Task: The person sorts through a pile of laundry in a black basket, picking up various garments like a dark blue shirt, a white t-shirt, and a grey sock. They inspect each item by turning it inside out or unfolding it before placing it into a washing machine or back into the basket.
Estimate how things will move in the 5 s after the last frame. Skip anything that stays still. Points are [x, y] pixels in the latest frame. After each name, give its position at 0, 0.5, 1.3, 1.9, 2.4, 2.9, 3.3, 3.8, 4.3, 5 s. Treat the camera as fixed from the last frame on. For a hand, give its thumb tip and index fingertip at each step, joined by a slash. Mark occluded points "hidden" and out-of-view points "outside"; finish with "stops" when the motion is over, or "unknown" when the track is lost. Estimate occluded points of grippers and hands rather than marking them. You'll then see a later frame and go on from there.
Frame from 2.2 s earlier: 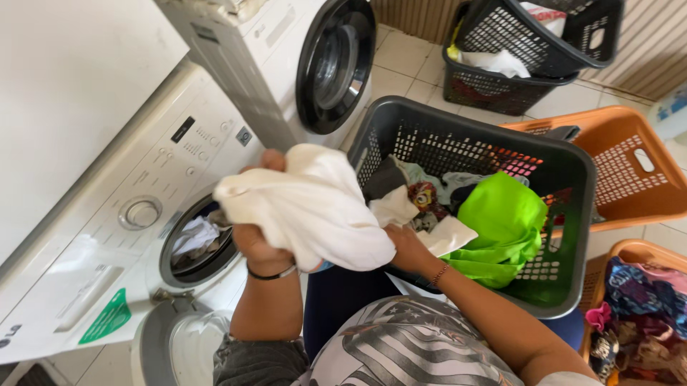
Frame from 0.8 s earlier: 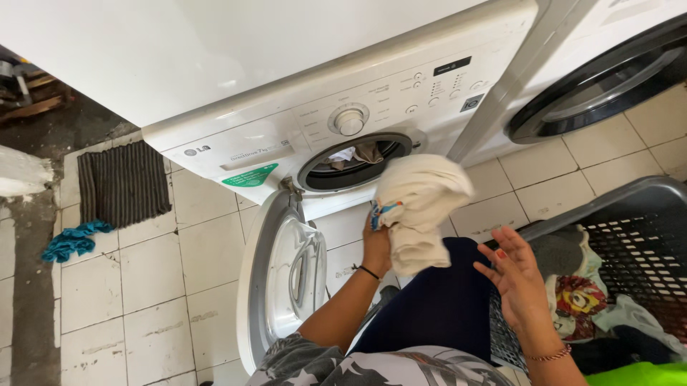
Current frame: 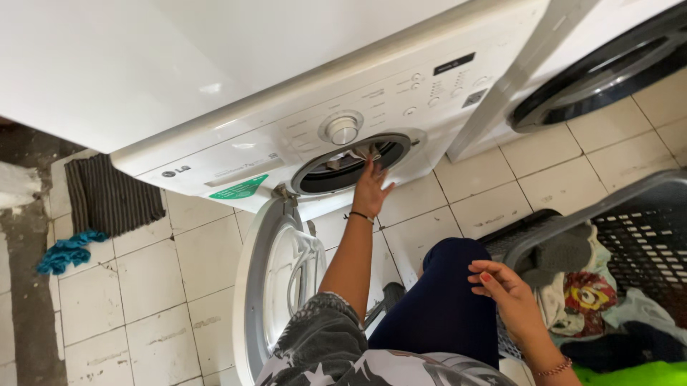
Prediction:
grey garment with cream trim: [560, 253] [560, 253] [560, 253] [560, 253] [560, 253] outside outside outside outside outside
left hand: [370, 162]/[371, 155] [508, 230]/[506, 200] [571, 366]/[565, 338] [570, 365]/[567, 343] [574, 367]/[568, 345] [570, 357]/[561, 332] outside outside outside outside
right hand: [483, 273]/[473, 264] [575, 328]/[569, 314] [619, 371]/[626, 354] [524, 339]/[528, 313] [567, 326]/[564, 319] outside outside outside outside outside

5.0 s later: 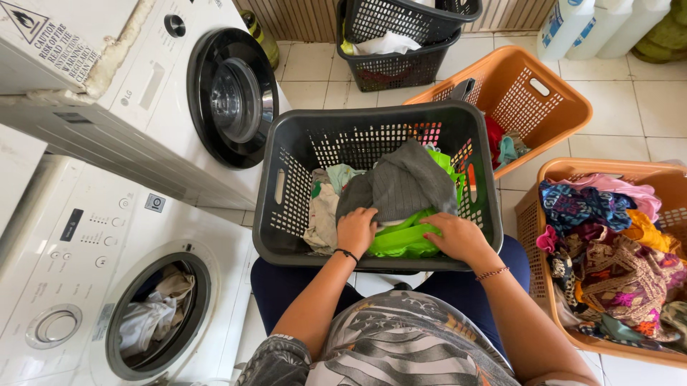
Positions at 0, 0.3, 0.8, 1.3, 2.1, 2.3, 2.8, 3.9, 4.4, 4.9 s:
grey garment with cream trim: [399, 188] [401, 187] [395, 206] [380, 238] [370, 229] [366, 231] [348, 225] [367, 221] [357, 228] [359, 237]
left hand: [375, 223]/[376, 211] [371, 201]/[370, 203] [354, 207]/[358, 204] [362, 232]/[363, 212] [360, 238]/[347, 202] [342, 223]/[345, 208] [325, 209]/[329, 194] [366, 233]/[353, 228] [330, 213]/[332, 222] [354, 213]/[350, 216]
right hand: [425, 235]/[422, 220] [411, 235]/[417, 200] [397, 185]/[387, 176] [389, 192]/[379, 189] [387, 212]/[379, 198] [376, 218]/[371, 205] [372, 218]/[370, 190] [375, 212]/[371, 213] [378, 223]/[387, 215] [372, 234]/[371, 226]

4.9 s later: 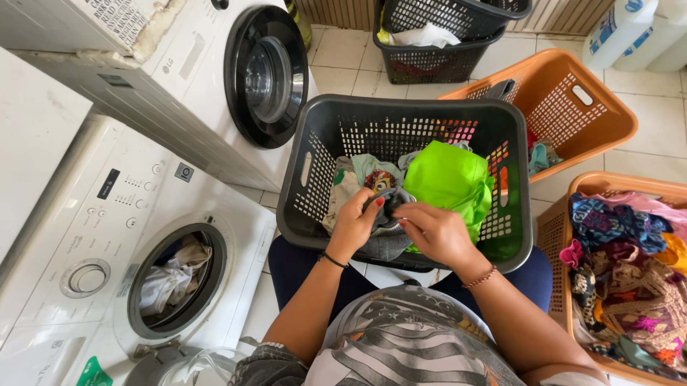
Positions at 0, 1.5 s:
grey garment with cream trim: [386, 223] [402, 233]
left hand: [383, 200]/[378, 203] [379, 222]/[383, 215]
right hand: [402, 220]/[401, 213] [423, 208]/[422, 203]

